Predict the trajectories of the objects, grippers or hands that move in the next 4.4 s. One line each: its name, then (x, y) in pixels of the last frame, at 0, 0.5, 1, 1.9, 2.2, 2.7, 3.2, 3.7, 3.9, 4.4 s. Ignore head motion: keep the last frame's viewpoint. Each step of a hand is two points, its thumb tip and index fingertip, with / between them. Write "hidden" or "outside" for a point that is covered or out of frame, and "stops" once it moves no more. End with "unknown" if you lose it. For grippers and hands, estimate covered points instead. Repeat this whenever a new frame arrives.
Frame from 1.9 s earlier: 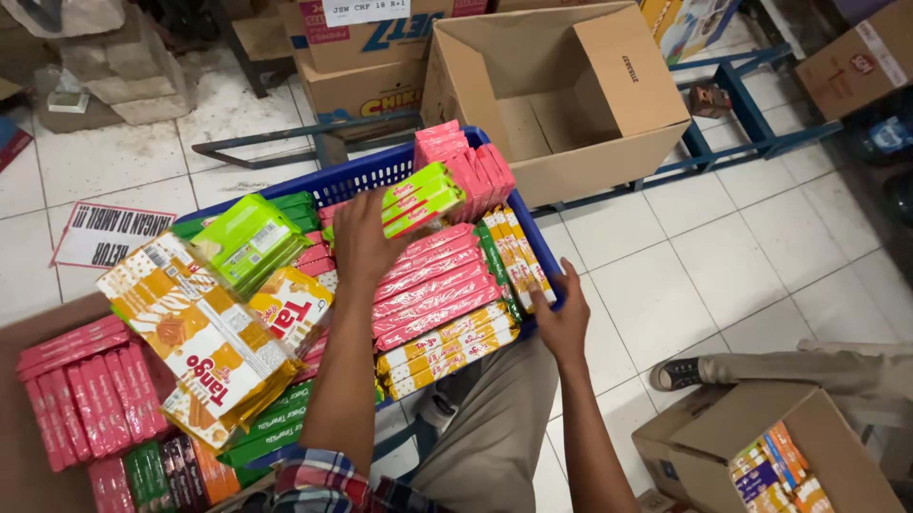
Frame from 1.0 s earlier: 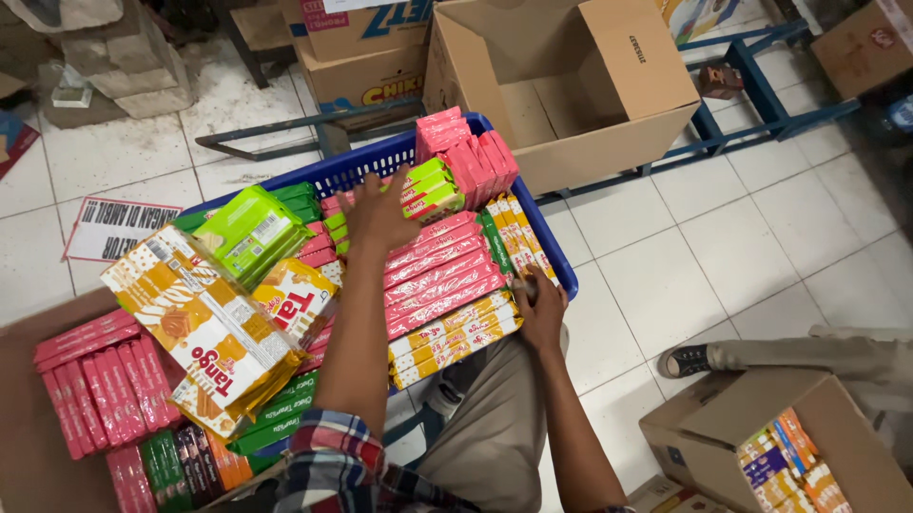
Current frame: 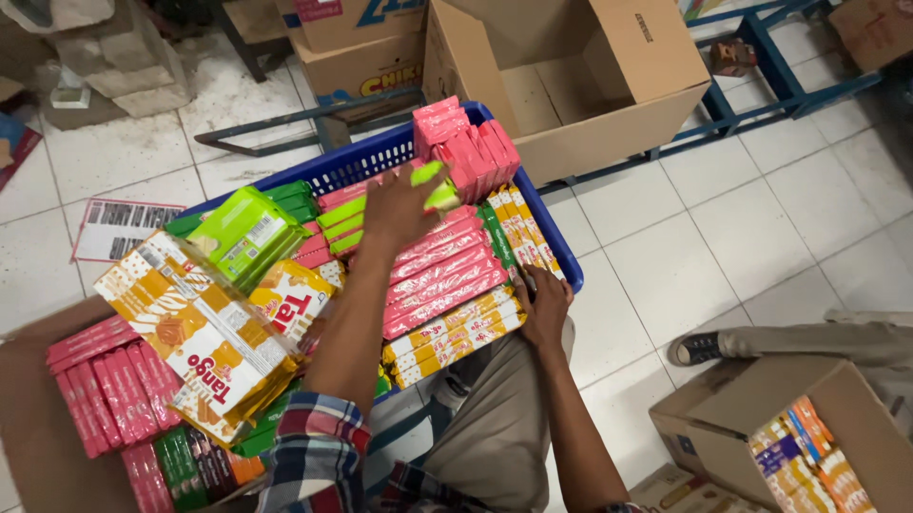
yellow-white wafer pack bunch: (195, 326) (195, 326) (195, 326) (258, 362) (352, 349) (357, 160) (386, 136) (369, 173) (372, 178) (362, 182)
yellow-white wafer pack bunch: (282, 312) (282, 312) (282, 312) (282, 312) (282, 312) (282, 312) (282, 312) (282, 312) (282, 312) (275, 333)
left hand: (443, 218)/(449, 171) (462, 224)/(442, 191) (411, 319)/(369, 284) (240, 341)/(228, 272) (340, 302)/(349, 258) (318, 319)/(290, 293) (318, 320)/(293, 295) (318, 320)/(291, 295) (317, 320)/(290, 296) (313, 356)/(269, 294)
right hand: (514, 279)/(523, 267) (515, 275)/(521, 267) (532, 266)/(524, 264) (338, 368)/(300, 307) (389, 332)/(291, 307) (384, 194)/(370, 132) (395, 174)/(361, 126) (375, 201)/(348, 165) (354, 196)/(347, 170) (339, 224)/(345, 186)

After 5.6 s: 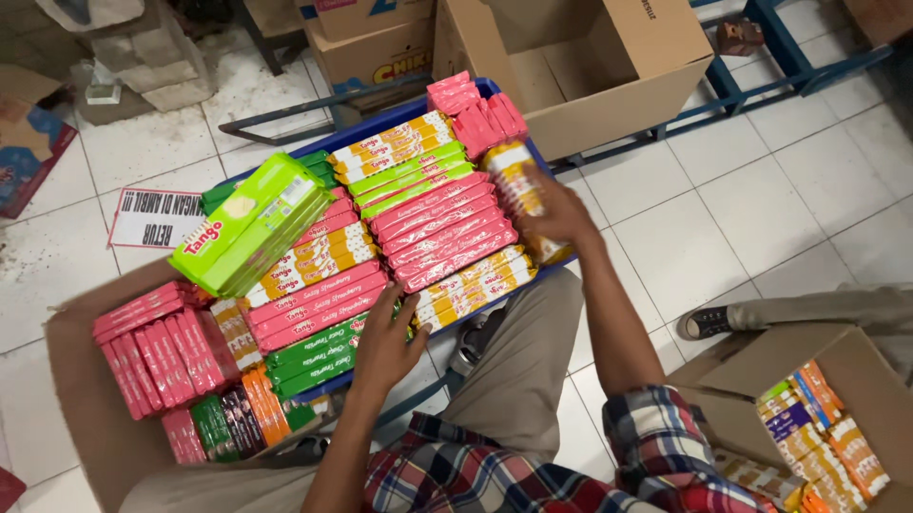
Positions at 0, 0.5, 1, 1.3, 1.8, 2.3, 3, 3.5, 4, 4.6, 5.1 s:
lime green wafer pack bunch: (253, 224) (253, 224) (253, 224) (253, 224) (272, 214) (449, 251) (553, 179) (543, 180) (538, 179) (546, 191) (546, 191)
left hand: (428, 324)/(419, 295) (426, 322)/(418, 298) (427, 325)/(418, 301) (330, 266)/(293, 236) (284, 254)/(243, 187) (446, 309)/(408, 236) (453, 337)/(452, 308) (452, 335)/(451, 307) (454, 334)/(451, 307) (427, 332)/(418, 309) (236, 385)/(228, 378)
right hand: (521, 224)/(526, 166) (490, 217)/(498, 182) (479, 221)/(494, 181) (482, 217)/(497, 178) (390, 313)/(393, 275) (453, 270)/(505, 215) (546, 204)/(570, 146) (519, 202)/(538, 164) (508, 197)/(528, 161) (452, 261)/(461, 221) (304, 447)/(296, 436)

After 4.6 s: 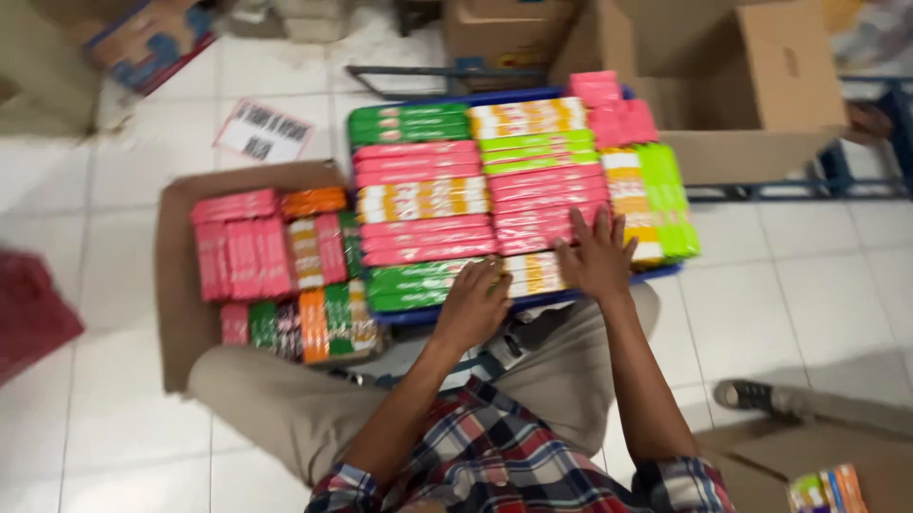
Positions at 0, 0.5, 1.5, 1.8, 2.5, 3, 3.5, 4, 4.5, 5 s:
pink wafer pack bunch: (272, 256) (272, 256) (283, 246) (297, 268) (395, 325) (525, 243) (440, 139) (402, 105) (399, 108) (405, 118)
left hand: (512, 301)/(512, 277) (313, 296)/(306, 288) (310, 272)/(269, 253) (304, 273)/(295, 284) (360, 337)/(378, 322) (380, 310)/(395, 300) (407, 317)/(364, 290) (418, 326)/(367, 289) (408, 328)/(369, 291) (408, 331)/(371, 290)
right hand: (555, 244)/(573, 210) (375, 365)/(371, 352) (402, 354)/(394, 332) (390, 376)/(380, 348) (406, 335)/(383, 324) (539, 269)/(543, 216) (463, 172)/(450, 113) (418, 131)/(405, 73) (399, 124)/(400, 70) (418, 126)/(404, 81)

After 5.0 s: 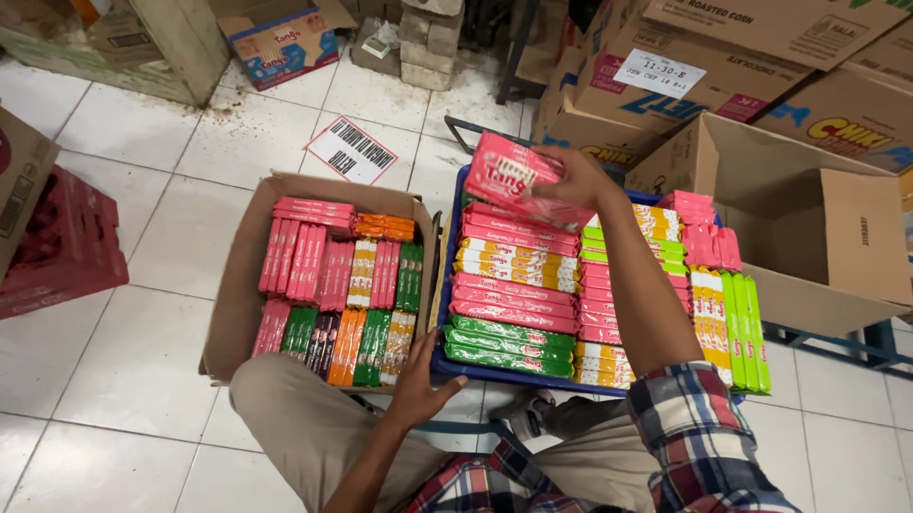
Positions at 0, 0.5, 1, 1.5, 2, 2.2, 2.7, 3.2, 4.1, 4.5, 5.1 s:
pink wafer pack bunch: (525, 182) (497, 201) (502, 191) (525, 178) (527, 173) (543, 167) stops
pink wafer pack bunch: (308, 264) (308, 264) (308, 264) (308, 264) (308, 264) (308, 264) (308, 264) (324, 254) (460, 288) (536, 227) (531, 216)
left hand: (465, 378)/(437, 326) (464, 377)/(434, 326) (467, 383)/(436, 327) (467, 383)/(434, 325) (459, 377)/(435, 327) (401, 328)/(414, 331) (327, 293)/(303, 277) (346, 286)/(311, 261) (465, 332)/(458, 306) (471, 337)/(454, 309) (472, 351)/(450, 318)
right hand: (534, 192)/(529, 150) (512, 188)/(521, 184) (486, 181)/(524, 160) (521, 211)/(504, 146) (521, 206)/(509, 139) (491, 209)/(499, 171) (444, 312)/(450, 284) (444, 309)/(453, 280) (491, 303)/(471, 275) (538, 269)/(535, 193) (533, 253)/(533, 179)

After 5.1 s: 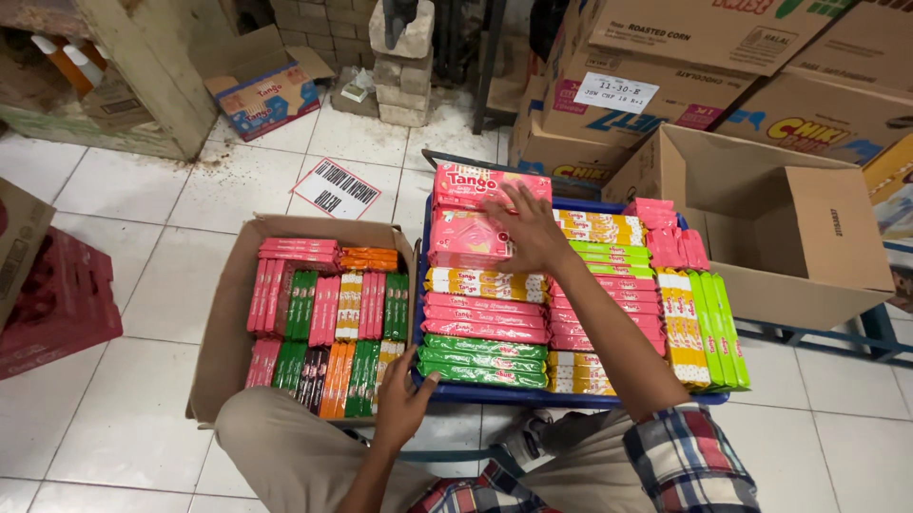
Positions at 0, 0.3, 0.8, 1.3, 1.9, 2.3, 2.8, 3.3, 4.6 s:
pink wafer pack bunch: (267, 296) (267, 296) (267, 296) (267, 296) (286, 294) (307, 288) (482, 332) (620, 301) hidden
left hand: (436, 372)/(416, 342) (436, 374)/(417, 351) (407, 354)/(415, 343) (280, 316)/(260, 310) (304, 316)/(268, 304) (309, 295)/(307, 290) (430, 357)/(431, 323) (436, 389)/(435, 371) (328, 273)/(331, 253)
right hand: (490, 271)/(482, 201) (488, 270)/(490, 205) (432, 299)/(437, 269) (380, 367)/(386, 361) (408, 369)/(412, 355) (375, 357)/(384, 336) (478, 350)/(516, 302) (620, 309)/(648, 288) (448, 319)/(448, 306)

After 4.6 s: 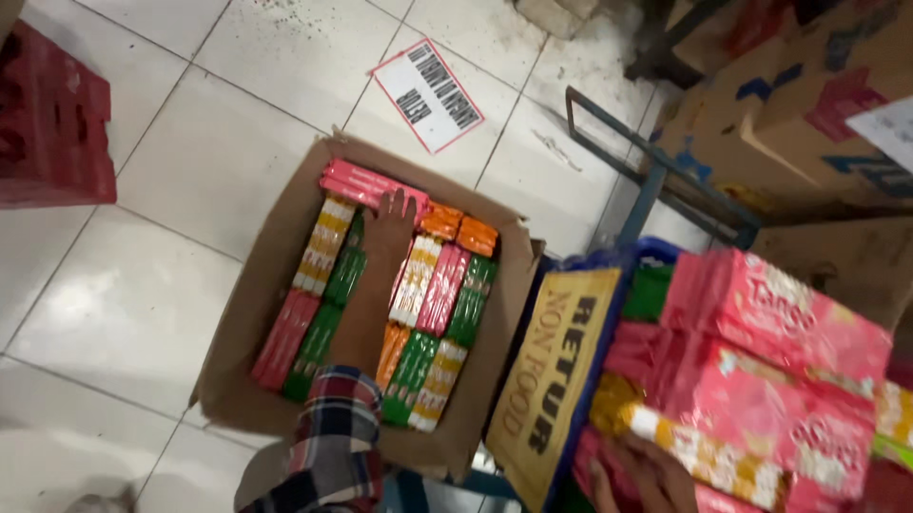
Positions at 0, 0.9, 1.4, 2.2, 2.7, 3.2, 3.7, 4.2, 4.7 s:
pink wafer pack bunch: (374, 190) (424, 251) (610, 486) (819, 371) (876, 413) stops
left hand: (401, 225)/(411, 198) (431, 294)/(403, 239) outside (481, 504)/(471, 472) (424, 402)/(417, 390) (411, 406)/(407, 400) (410, 395)/(413, 395) stops
right hand: (602, 457)/(613, 441) (589, 432)/(607, 413) outside outside outside outside stops

